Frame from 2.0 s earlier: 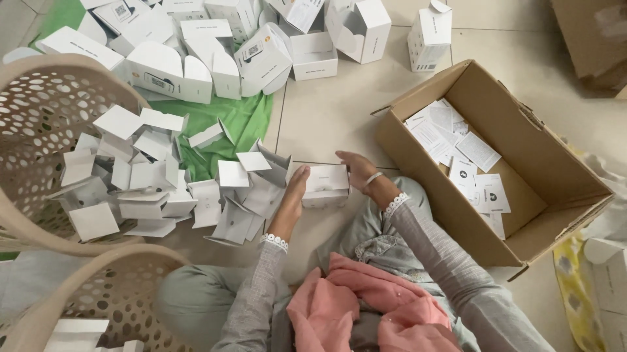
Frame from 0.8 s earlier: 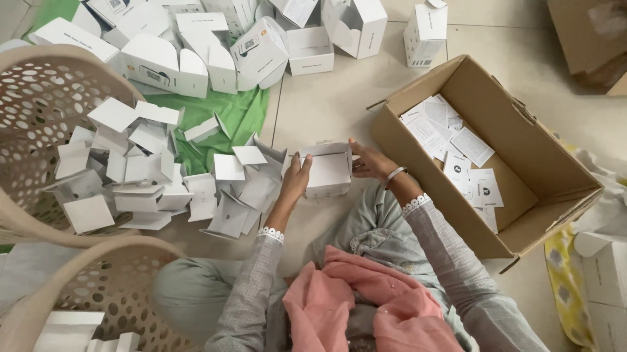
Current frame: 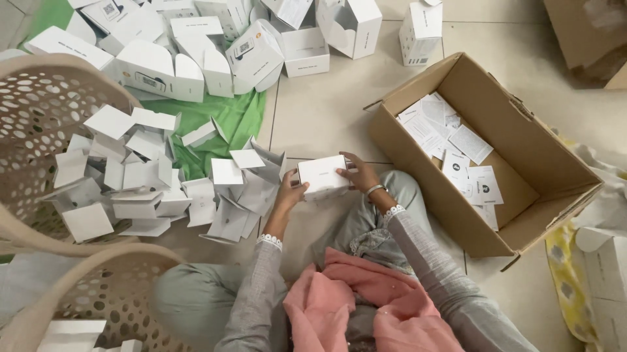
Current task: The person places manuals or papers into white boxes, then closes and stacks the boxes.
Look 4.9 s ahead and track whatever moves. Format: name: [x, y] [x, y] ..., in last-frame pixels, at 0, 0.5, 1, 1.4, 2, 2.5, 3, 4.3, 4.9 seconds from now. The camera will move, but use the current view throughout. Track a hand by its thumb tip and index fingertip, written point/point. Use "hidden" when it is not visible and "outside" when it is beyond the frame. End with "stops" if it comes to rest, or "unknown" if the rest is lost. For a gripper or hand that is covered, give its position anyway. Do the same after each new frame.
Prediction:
white product box with QR code: [323, 177] [344, 159] [558, 199] outside outside outside hidden hidden hidden
white product box with QR code: [255, 57] [255, 57] [255, 57] [255, 57] [255, 57] [255, 57] [255, 57] [255, 57] [278, 104]
left hand: [308, 183]/[298, 171] [324, 160]/[312, 150] [513, 184]/[520, 157] [576, 251]/[564, 219] [547, 251]/[541, 228] [508, 230]/[502, 211] [301, 170]/[294, 157] [262, 71]/[262, 73] [246, 87]/[247, 77]
right hand: [337, 170]/[343, 154] [376, 161]/[366, 160] [551, 225]/[522, 204] outside outside outside [318, 173]/[319, 162] [315, 177]/[305, 133] [317, 177]/[310, 135]

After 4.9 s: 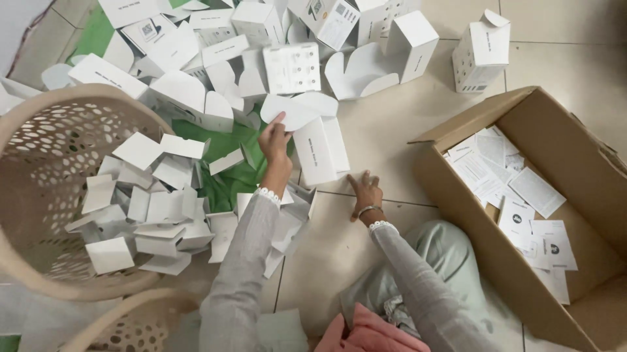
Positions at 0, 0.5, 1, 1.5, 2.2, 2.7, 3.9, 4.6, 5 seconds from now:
white product box with QR code: [315, 145] [394, 197] [341, 226] [332, 228] [341, 227] stops
white paper manual with round logo: [516, 218] [516, 218] [516, 218] [516, 218] [500, 220] [485, 206] [463, 200] [463, 202] [459, 195]
white QR code card: hidden hidden hidden hidden hidden hidden hidden [481, 239] [504, 198]
left hand: [282, 126]/[283, 114] [308, 182]/[316, 167] [295, 197]/[292, 185] [288, 202]/[282, 188] [504, 196]/[503, 193] [466, 192]/[439, 194] [467, 199]/[467, 194] [466, 199]/[468, 197] [462, 195]/[460, 190]
right hand: [354, 222]/[348, 174] [456, 202]/[417, 190] [364, 231]/[366, 206] [355, 224]/[355, 204] [501, 214]/[530, 213] [483, 221]/[504, 217] [488, 264]/[492, 226] [487, 254]/[497, 235] [534, 190]/[530, 190]

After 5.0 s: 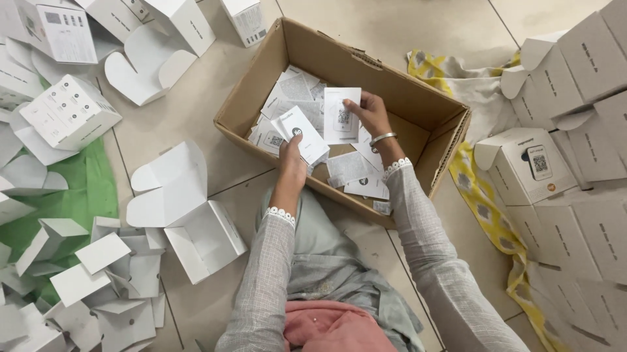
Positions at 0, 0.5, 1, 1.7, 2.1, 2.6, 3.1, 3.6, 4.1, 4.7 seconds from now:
white product box with QR code: [201, 235] [201, 235] [201, 235] [201, 235] [204, 232] [210, 226] [201, 230] stops
white paper manual with round logo: [301, 135] [306, 147] [303, 139] [206, 225] hidden hidden hidden hidden hidden hidden
white QR code card: [342, 115] [317, 122] [301, 136] [211, 212] [219, 224] [220, 220] [220, 220] [220, 220] [220, 220] hidden
folded white cardboard insert: hidden hidden hidden hidden hidden hidden hidden hidden outside [191, 264]
white cardboard insert with hole: [78, 286] [78, 286] [78, 286] [78, 286] [78, 286] [81, 287] [129, 272] stops
left hand: [299, 135]/[300, 130] [293, 123]/[300, 125] [294, 134]/[295, 125] [192, 223]/[182, 223] [164, 257]/[144, 253] [77, 293]/[67, 288] outside outside outside [184, 239]/[174, 237]
right hand: [346, 101]/[346, 102] [329, 99]/[322, 102] [310, 153]/[311, 140] [219, 220]/[224, 211] [220, 274]/[207, 260] [221, 271]/[210, 265] outside outside outside [200, 265]/[185, 244]

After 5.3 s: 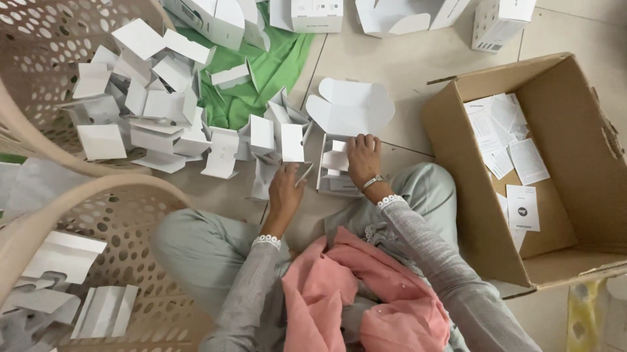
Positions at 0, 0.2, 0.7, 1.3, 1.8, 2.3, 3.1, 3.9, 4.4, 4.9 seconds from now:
white product box with QR code: [343, 161] [339, 164] [354, 163] [353, 162] [360, 165] [360, 165] [360, 165] [362, 156] [364, 159] [360, 169]
folded white cardboard insert: [336, 161] [335, 164] [344, 161] [345, 161] [357, 166] hidden hidden hidden hidden hidden
white cardboard insert with hole: [292, 143] [292, 143] [292, 143] [294, 139] [319, 129] [361, 154] [367, 160] [366, 147] [368, 151] [362, 170]
left hand: [302, 178]/[296, 166] [299, 181]/[299, 171] [317, 183]/[309, 165] [295, 141]/[277, 129] [309, 147]/[304, 139] [326, 115]/[317, 102] [352, 133]/[356, 136] [351, 139]/[336, 128] [319, 114]/[338, 119] [320, 147]/[328, 140]
right hand: [357, 156]/[353, 144] [358, 156]/[354, 144] [358, 155]/[363, 148] [360, 150]/[359, 143] [362, 134]/[356, 129] [376, 136]/[372, 135] [375, 140]/[372, 143] [371, 168]/[382, 136] [373, 171]/[375, 149] [407, 163]/[414, 152]

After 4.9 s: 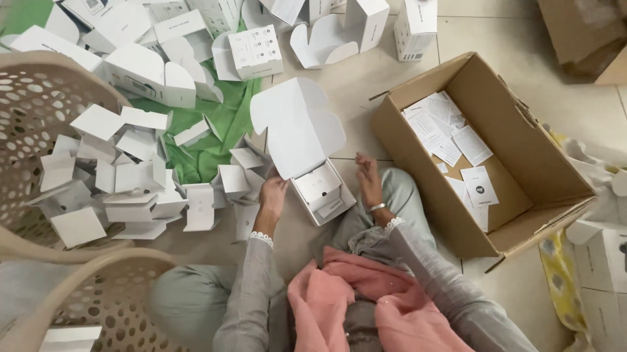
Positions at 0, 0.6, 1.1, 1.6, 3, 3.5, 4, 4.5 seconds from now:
white product box with QR code: [320, 188] [316, 187] [316, 190] [319, 189] [312, 184] [309, 181] [315, 187] [313, 175]
left hand: [277, 177]/[284, 169] [274, 164]/[295, 162] [283, 170]/[287, 167] [284, 171]/[285, 172] [300, 179]/[292, 175] [293, 188]/[290, 185] [285, 179]/[293, 176] [283, 164]/[284, 167]
right hand: [357, 172]/[359, 161] [353, 150]/[340, 158] [358, 152]/[339, 162] [355, 150]/[339, 161] [318, 176]/[323, 163] [321, 177]/[326, 170] [331, 164]/[324, 170] [325, 149]/[322, 155]

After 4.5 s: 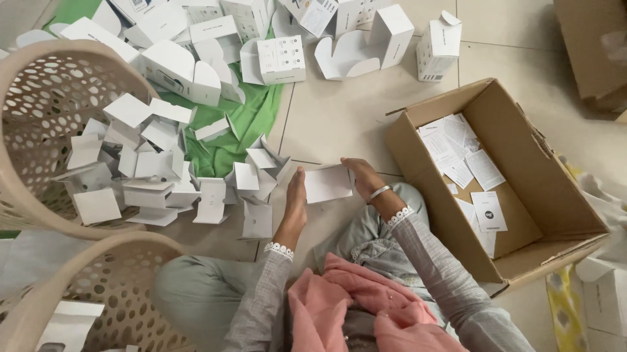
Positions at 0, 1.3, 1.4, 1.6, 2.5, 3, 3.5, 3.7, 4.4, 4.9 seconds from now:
white product box with QR code: [327, 184] [468, 164] [534, 177] outside outside outside outside hidden hidden hidden
white cardboard insert with hole: [257, 220] [257, 220] [257, 220] [257, 220] [257, 220] [257, 220] [257, 220] [257, 220] [276, 211] [263, 185]
left hand: [299, 170]/[300, 173] [445, 207]/[425, 158] [488, 227]/[475, 177] [493, 252]/[487, 209] [466, 273]/[465, 241] [447, 270]/[447, 240] [410, 233]/[406, 208] [344, 197]/[336, 178] [261, 217]/[263, 205] [256, 171]/[248, 155]
right hand: [343, 159]/[338, 165] [469, 194]/[444, 182] [538, 214]/[511, 198] outside/[611, 248] outside outside outside outside [290, 215]/[293, 203] [309, 179]/[313, 161]

